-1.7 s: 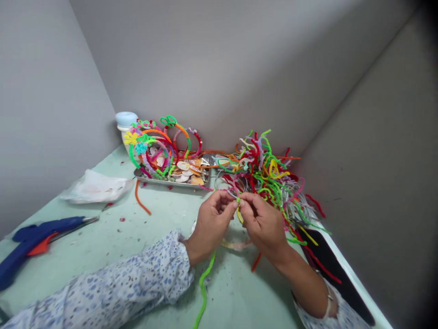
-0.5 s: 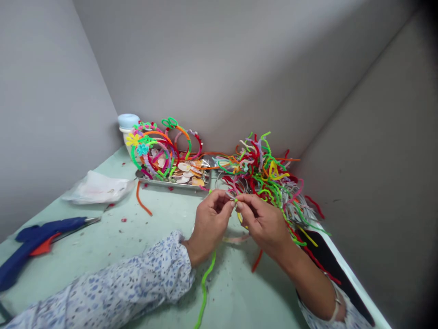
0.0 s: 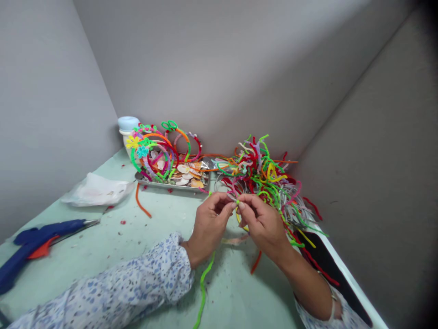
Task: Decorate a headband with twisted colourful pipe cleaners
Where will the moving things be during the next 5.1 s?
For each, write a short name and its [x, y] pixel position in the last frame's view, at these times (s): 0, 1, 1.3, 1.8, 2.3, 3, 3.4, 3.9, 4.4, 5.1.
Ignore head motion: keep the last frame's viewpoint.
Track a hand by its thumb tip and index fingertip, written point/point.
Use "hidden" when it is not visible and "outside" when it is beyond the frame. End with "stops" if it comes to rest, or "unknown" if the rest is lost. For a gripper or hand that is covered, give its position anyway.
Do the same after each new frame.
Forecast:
multicoloured wrapped headband: [233, 227] [233, 228] [233, 230] [235, 232] [236, 227] [239, 224] [253, 225] [251, 227] [249, 230] [240, 226]
lime green pipe cleaner: [203, 277] [202, 277] [202, 276] [203, 279] [204, 278] [209, 275] [215, 263] [183, 227] [182, 188] [206, 223]
left hand: [236, 203]/[237, 203] [237, 205]/[235, 208] [235, 205]/[236, 205] [237, 206]/[237, 208] [237, 204]/[236, 205] [243, 209]/[241, 206] [255, 219]/[253, 208] [229, 198]/[233, 196] [232, 194]/[236, 192] [244, 211]/[237, 217]
right hand: [242, 205]/[236, 203] [242, 208]/[236, 205] [238, 210]/[237, 204] [242, 208]/[238, 207] [243, 203]/[239, 206] [247, 202]/[242, 203] [257, 195]/[253, 197] [258, 199]/[253, 202] [253, 201]/[249, 206] [246, 215]/[240, 211]

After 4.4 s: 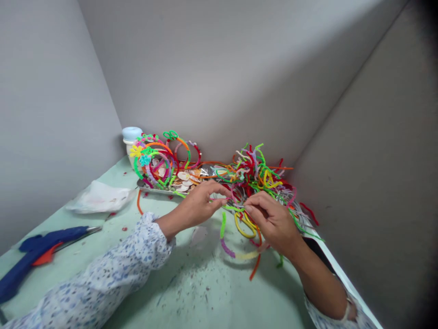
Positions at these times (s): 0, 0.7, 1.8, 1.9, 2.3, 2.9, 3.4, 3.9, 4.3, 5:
multicoloured wrapped headband: [245, 235] [236, 231] [232, 209] [231, 210] [239, 207] [245, 207] stops
lime green pipe cleaner: [181, 195] [203, 228] [132, 226] [133, 226] [138, 225] [181, 232] [183, 238] [187, 238] [194, 231] [221, 234]
left hand: [228, 200]/[232, 198] [239, 215]/[233, 222] [219, 223]/[221, 225] [219, 222]/[220, 224] [219, 218]/[224, 222] [226, 217]/[230, 218] [232, 219]/[236, 219] [233, 219]/[240, 212] [237, 210]/[236, 218] [238, 216]/[239, 219]
right hand: [248, 206]/[244, 211] [241, 219]/[236, 216] [227, 223]/[228, 218] [227, 222]/[228, 218] [227, 220]/[231, 219] [233, 216]/[236, 215] [237, 212]/[238, 216] [241, 209]/[242, 211] [241, 209]/[242, 210] [241, 211]/[239, 209]

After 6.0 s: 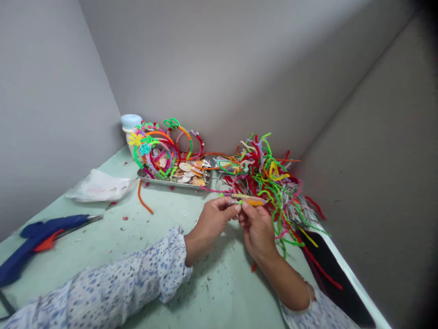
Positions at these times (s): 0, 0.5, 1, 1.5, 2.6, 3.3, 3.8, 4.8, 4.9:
multicoloured wrapped headband: [246, 200] [244, 198] [240, 196] [244, 198] [238, 199] stops
lime green pipe cleaner: [214, 225] [202, 225] [191, 226] hidden [238, 198] stops
left hand: [241, 208]/[242, 211] [239, 208]/[241, 210] [235, 206]/[238, 202] [236, 203]/[237, 199] [236, 201]/[237, 199] [236, 203]/[238, 202] [235, 203]/[238, 202] [234, 200]/[235, 199] [234, 201]/[235, 199]
right hand: [244, 201]/[243, 207] [244, 202]/[246, 213] [243, 201]/[242, 211] [239, 205]/[239, 204] [242, 207]/[241, 196] [243, 204]/[238, 196] [242, 203]/[237, 198] [239, 209]/[238, 211] [242, 208]/[243, 203]

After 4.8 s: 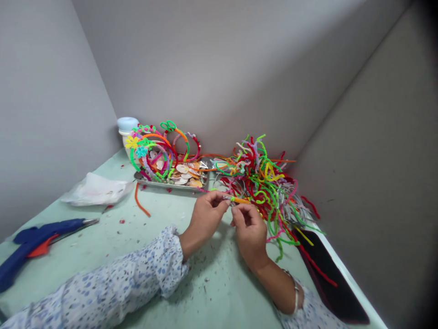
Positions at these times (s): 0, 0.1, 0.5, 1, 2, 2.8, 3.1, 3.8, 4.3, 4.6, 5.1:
multicoloured wrapped headband: [235, 199] [235, 200] [236, 200] [236, 203] [235, 206] [238, 206] [239, 205] [241, 203] [244, 197] [245, 203] [244, 196]
lime green pipe cleaner: [233, 198] [233, 199] [215, 190] [217, 191] [214, 191] [190, 247] [189, 248] [183, 257] [187, 232] [188, 232] [183, 228]
left hand: [230, 201]/[231, 199] [231, 201]/[232, 200] [233, 202]/[234, 200] [235, 203]/[236, 206] [234, 203]/[235, 205] [239, 209]/[234, 216] [237, 211]/[233, 216] [236, 216]/[235, 221] [233, 220]/[237, 219] [234, 219]/[236, 219] [238, 211]/[243, 209]
right hand: [235, 210]/[235, 211] [239, 208]/[240, 204] [241, 203]/[239, 197] [242, 204]/[237, 198] [241, 204]/[236, 202] [244, 209]/[237, 210] [245, 212]/[238, 213] [246, 217]/[239, 219] [244, 220]/[239, 222] [244, 218]/[241, 223] [247, 206]/[242, 208]

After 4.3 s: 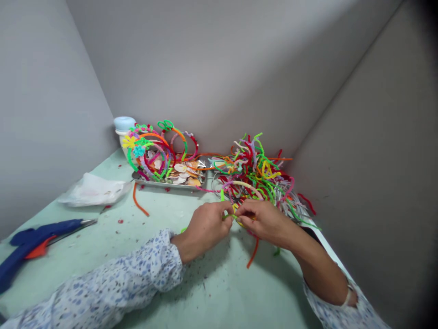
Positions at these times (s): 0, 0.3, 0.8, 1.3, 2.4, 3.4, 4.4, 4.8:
multicoloured wrapped headband: [241, 195] [242, 201] [241, 194] [235, 192] [231, 202] stops
lime green pipe cleaner: [185, 230] [186, 230] [180, 227] [213, 228] [225, 216] [225, 214] [187, 204] [192, 207]
left hand: [230, 218]/[234, 217] [231, 217]/[233, 217] [235, 209]/[240, 207] [229, 200]/[226, 212] [224, 216]/[224, 220] [222, 216]/[224, 217] [222, 216]/[220, 216] [224, 216]/[226, 222]
right hand: [241, 217]/[237, 220] [241, 215]/[238, 221] [243, 204]/[239, 206] [235, 207]/[229, 208] [230, 218]/[226, 217] stops

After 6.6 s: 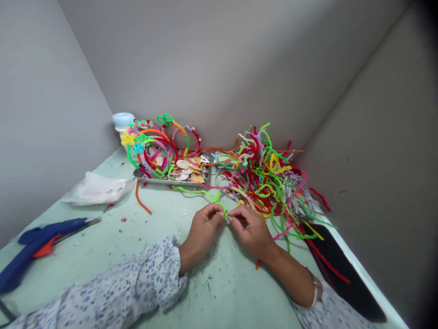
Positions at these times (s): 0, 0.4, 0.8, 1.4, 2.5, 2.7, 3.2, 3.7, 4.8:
lime green pipe cleaner: [203, 193] [203, 193] [201, 194] [201, 194] [192, 186] [193, 184] [193, 184] [196, 179] [197, 216]
left hand: [224, 214]/[225, 213] [223, 215]/[225, 212] [224, 213]/[226, 214] [226, 207]/[226, 216] [219, 207]/[219, 207] [222, 212]/[224, 209] [221, 212]/[223, 212] [220, 214]/[224, 214] [226, 215]/[229, 212]

